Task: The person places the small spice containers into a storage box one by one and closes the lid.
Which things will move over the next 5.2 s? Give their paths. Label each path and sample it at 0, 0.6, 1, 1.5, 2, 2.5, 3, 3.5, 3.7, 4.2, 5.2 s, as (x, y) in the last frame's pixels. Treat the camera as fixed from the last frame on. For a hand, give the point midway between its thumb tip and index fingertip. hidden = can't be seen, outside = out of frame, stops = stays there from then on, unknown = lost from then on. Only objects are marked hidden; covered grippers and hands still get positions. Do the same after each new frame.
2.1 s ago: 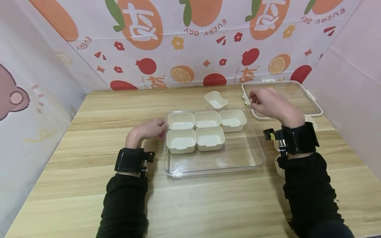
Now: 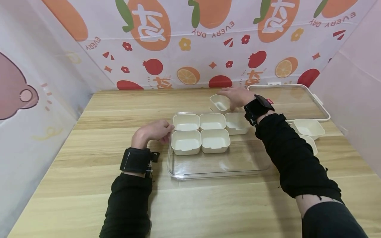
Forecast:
small cream spice container: (220, 103) (220, 103) (219, 103) (221, 104) (223, 103) (224, 103) (228, 90) (230, 91) (231, 91) (234, 94) (238, 112)
right hand: (214, 101) (211, 99) (212, 105) (210, 102) (211, 103) (210, 102) (215, 89) (216, 88) (217, 87) (219, 88) (225, 104)

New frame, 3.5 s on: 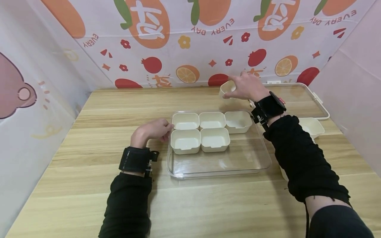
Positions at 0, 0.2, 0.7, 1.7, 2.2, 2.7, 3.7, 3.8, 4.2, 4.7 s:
small cream spice container: (230, 90) (231, 89) (234, 92) (238, 110) (239, 119) (241, 126) (243, 135) (243, 136) (242, 137) (242, 141)
right hand: (216, 87) (216, 86) (219, 87) (225, 103) (225, 113) (227, 119) (230, 129) (229, 130) (227, 129) (226, 133)

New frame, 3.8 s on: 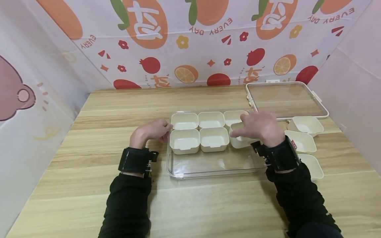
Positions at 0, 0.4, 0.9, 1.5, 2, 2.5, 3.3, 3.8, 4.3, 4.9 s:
right hand: (228, 130) (226, 129) (225, 133) (233, 136) (232, 136) (235, 140) (230, 137) (230, 137) (240, 125) (262, 121)

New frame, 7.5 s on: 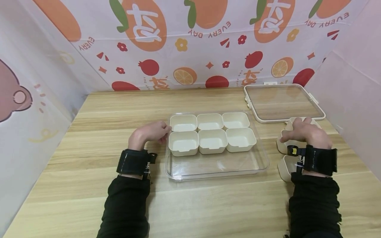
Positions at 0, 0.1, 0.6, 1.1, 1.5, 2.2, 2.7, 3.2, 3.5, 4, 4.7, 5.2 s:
small cream spice container: (291, 143) (291, 142) (291, 133) (278, 125) (258, 121) (231, 130) (216, 140) (201, 154) (196, 157) (190, 160) (184, 166) (181, 167)
right hand: (279, 133) (280, 133) (276, 126) (264, 116) (245, 115) (218, 123) (204, 133) (188, 146) (183, 150) (179, 155) (170, 164) (169, 168)

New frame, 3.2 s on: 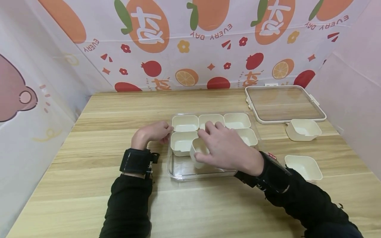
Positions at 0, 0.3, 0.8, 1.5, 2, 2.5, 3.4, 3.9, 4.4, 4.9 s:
small cream spice container: (203, 152) (199, 156) (193, 159) (186, 164) (183, 166) (183, 165) stops
right hand: (190, 145) (185, 149) (181, 154) (172, 163) (171, 167) (173, 166) (189, 145) (217, 136) (250, 134) (266, 143)

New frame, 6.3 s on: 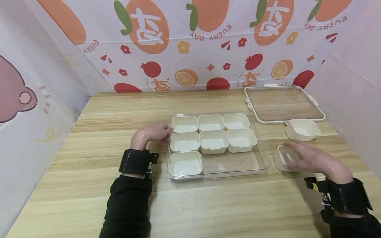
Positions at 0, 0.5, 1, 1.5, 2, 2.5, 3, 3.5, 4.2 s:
small cream spice container: (291, 158) (291, 158) (290, 143) (287, 134) (274, 134) (257, 137) (243, 142) (233, 149) (223, 158)
right hand: (275, 156) (274, 156) (275, 143) (271, 134) (257, 131) (240, 135) (227, 141) (215, 148) (205, 157)

